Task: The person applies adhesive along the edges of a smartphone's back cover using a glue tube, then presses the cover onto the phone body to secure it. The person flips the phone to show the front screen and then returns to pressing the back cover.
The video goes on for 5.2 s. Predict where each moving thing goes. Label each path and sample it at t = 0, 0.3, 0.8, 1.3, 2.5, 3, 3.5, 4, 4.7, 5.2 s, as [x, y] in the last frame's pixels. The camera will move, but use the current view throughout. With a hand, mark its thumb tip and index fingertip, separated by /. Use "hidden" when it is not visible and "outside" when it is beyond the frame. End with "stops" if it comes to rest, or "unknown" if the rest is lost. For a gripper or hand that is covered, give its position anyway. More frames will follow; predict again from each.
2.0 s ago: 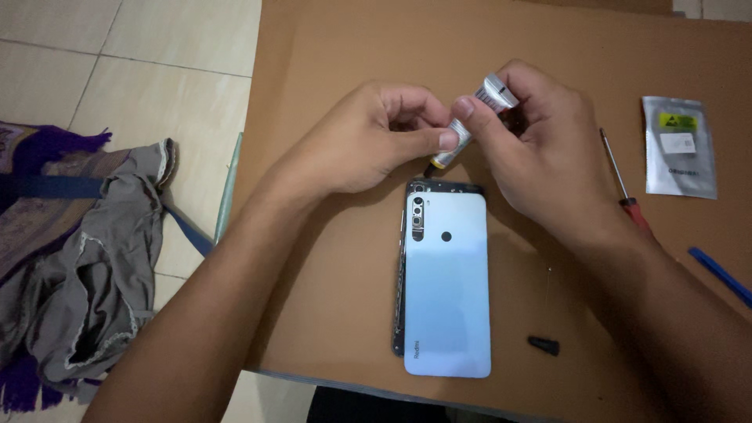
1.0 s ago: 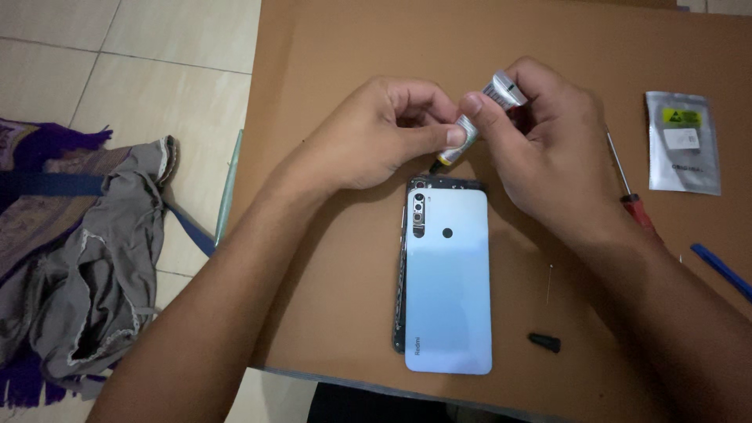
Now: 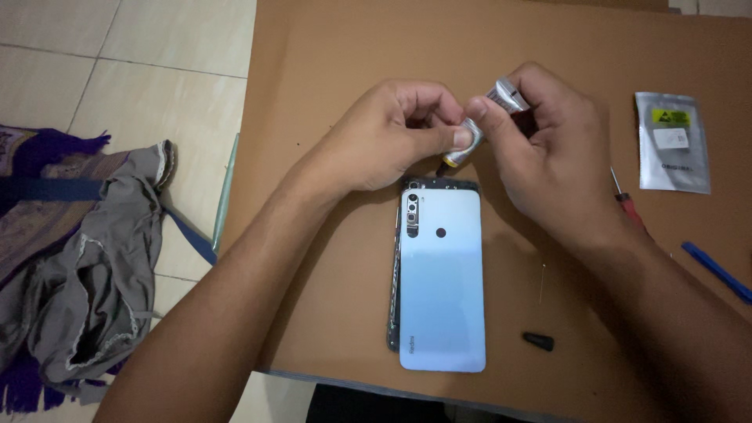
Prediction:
yellow and silver glue tube: [477, 122] [479, 123] [481, 123] [485, 125] [492, 123] [496, 124] [499, 126] [503, 125] [508, 123] [621, 104]
left hand: [472, 135]/[464, 139] [473, 135]/[466, 137] [476, 134]/[468, 139] [478, 137]/[472, 139] [486, 135]/[476, 138] [491, 137]/[480, 141] [492, 140]/[484, 143] [494, 140]/[483, 145] [498, 139]/[489, 143] [466, 62]/[478, 65]
right hand: [478, 104]/[494, 121] [481, 105]/[495, 122] [481, 103]/[496, 122] [486, 102]/[501, 121] [491, 104]/[504, 122] [496, 105]/[509, 124] [500, 105]/[514, 126] [505, 106]/[522, 126] [510, 104]/[524, 124] [650, 80]/[646, 101]

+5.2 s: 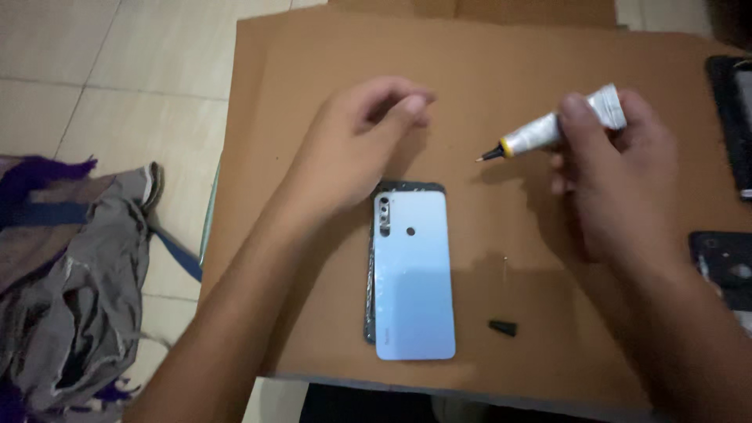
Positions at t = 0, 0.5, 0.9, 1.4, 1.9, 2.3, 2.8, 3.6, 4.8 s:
yellow and silver glue tube: [555, 128] [517, 233] [441, 253] [444, 275] [461, 288] [468, 292] [467, 283] stops
small black glue cap: [503, 328] [503, 328] [503, 328] [558, 249] [529, 253] [529, 250] [567, 258] [565, 262] [562, 265]
left hand: [420, 99]/[431, 99] [511, 224]/[520, 202] [452, 225]/[458, 218] [484, 282]/[476, 252] [505, 293]/[498, 262] [514, 293]/[516, 256] [513, 291]/[505, 255] stops
right hand: [574, 108]/[574, 125] [541, 230]/[514, 230] [534, 282]/[530, 276] [561, 271]/[569, 248] [537, 266]/[550, 244] [538, 263]/[536, 236] [558, 268]/[548, 242] [556, 273]/[544, 246] [555, 274]/[542, 250]

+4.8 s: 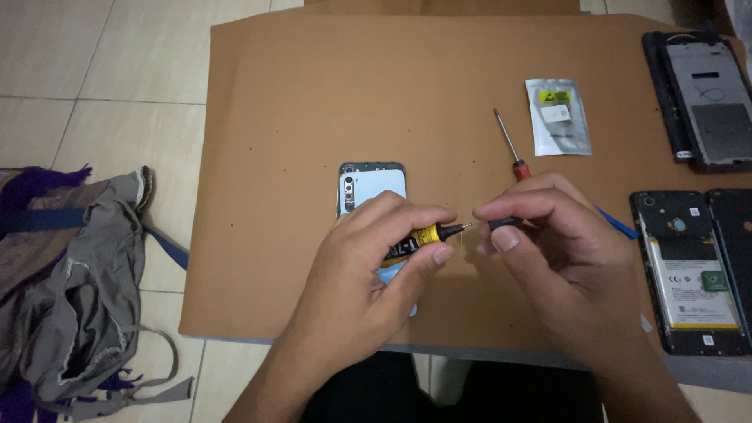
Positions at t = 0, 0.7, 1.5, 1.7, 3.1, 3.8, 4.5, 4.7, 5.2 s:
yellow and silver glue tube: [409, 244] [413, 245] [411, 243] [410, 243] [488, 260] [624, 160] [600, 167] stops
small black glue cap: [504, 223] [507, 224] [506, 223] [505, 223] [516, 253] [637, 108] [604, 124] stops
light blue phone back cover: [375, 216] [375, 216] [375, 216] [375, 216] [375, 216] [375, 216] [375, 216] [354, 241] [342, 236]
left hand: [448, 250]/[446, 220] [451, 252]/[450, 220] [449, 250]/[448, 220] [450, 253]/[449, 220] [513, 280]/[496, 250] [528, 227]/[502, 174] [365, 336]/[330, 260] [364, 326]/[331, 262] [353, 312]/[331, 265]
right hand: [499, 232]/[486, 211] [502, 232]/[489, 212] [502, 234]/[490, 211] [501, 234]/[489, 213] [524, 221]/[500, 249] [631, 136]/[641, 134] [429, 330]/[435, 268] [423, 322]/[431, 274] [406, 321]/[412, 290]

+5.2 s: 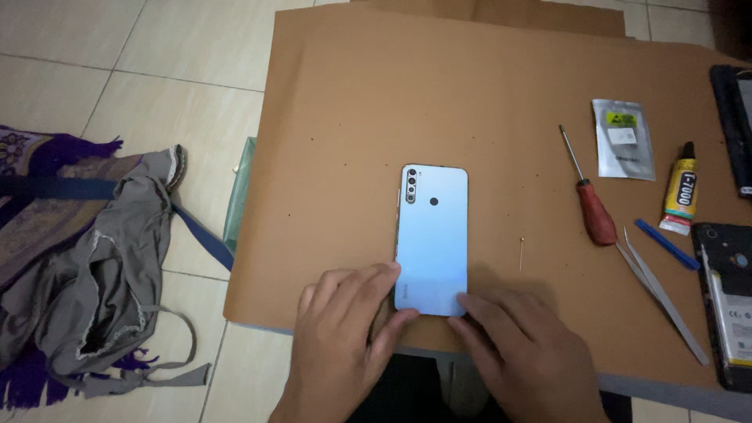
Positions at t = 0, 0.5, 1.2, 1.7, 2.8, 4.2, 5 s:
left hand: [410, 316]/[394, 267] [409, 301]/[399, 260] [405, 286]/[407, 248] [386, 280]/[409, 242] [418, 298]/[428, 222] [414, 310]/[418, 203] [414, 312]/[420, 213]
right hand: [458, 328]/[468, 298] [447, 329]/[455, 294] [435, 258]/[428, 216] [432, 263]/[426, 214] [447, 316]/[454, 235] [461, 312]/[468, 189] [464, 311]/[460, 231]

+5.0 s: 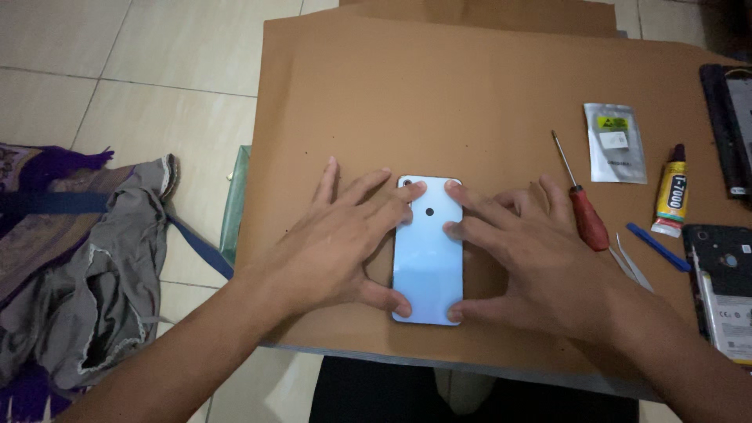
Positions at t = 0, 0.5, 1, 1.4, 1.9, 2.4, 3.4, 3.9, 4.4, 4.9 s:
left hand: [405, 323]/[411, 222] [403, 323]/[417, 228] [398, 320]/[406, 245] [396, 317]/[409, 242] [397, 315]/[395, 252] [398, 316]/[391, 254] [393, 316]/[409, 236] [391, 322]/[425, 222] [393, 313]/[415, 227] [395, 314]/[412, 224]
right hand: [456, 321]/[452, 240] [453, 322]/[451, 239] [454, 322]/[451, 240] [455, 319]/[451, 239] [452, 323]/[446, 236] [453, 320]/[450, 237] [453, 324]/[447, 239] [452, 327]/[449, 244] [455, 326]/[452, 243] [448, 295]/[445, 236]

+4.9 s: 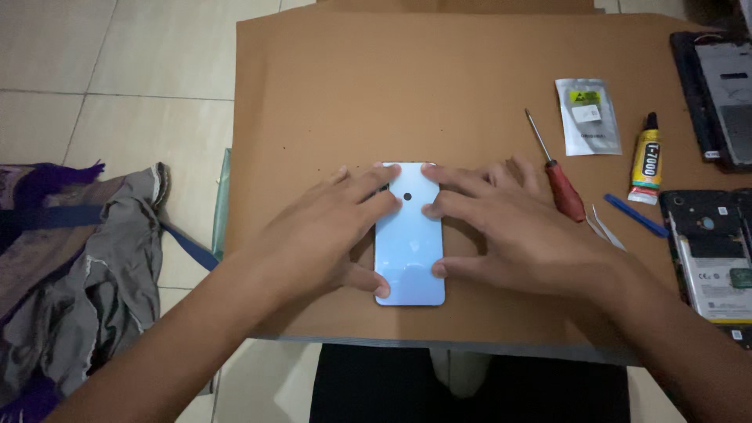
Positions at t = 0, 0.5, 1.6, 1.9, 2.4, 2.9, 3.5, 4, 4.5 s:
left hand: [383, 299]/[395, 210] [383, 300]/[386, 233] [351, 262]/[379, 236] [375, 275]/[380, 238] [382, 285]/[380, 239] [384, 285]/[382, 239] [381, 283]/[379, 238] [381, 283]/[380, 241] [407, 275]/[388, 239]
right hand: [434, 278]/[429, 221] [437, 285]/[431, 225] [440, 281]/[434, 222] [439, 281]/[433, 221] [442, 294]/[433, 220] [442, 293]/[435, 223] [436, 296]/[431, 223] [437, 295]/[429, 223] [433, 290]/[424, 215]

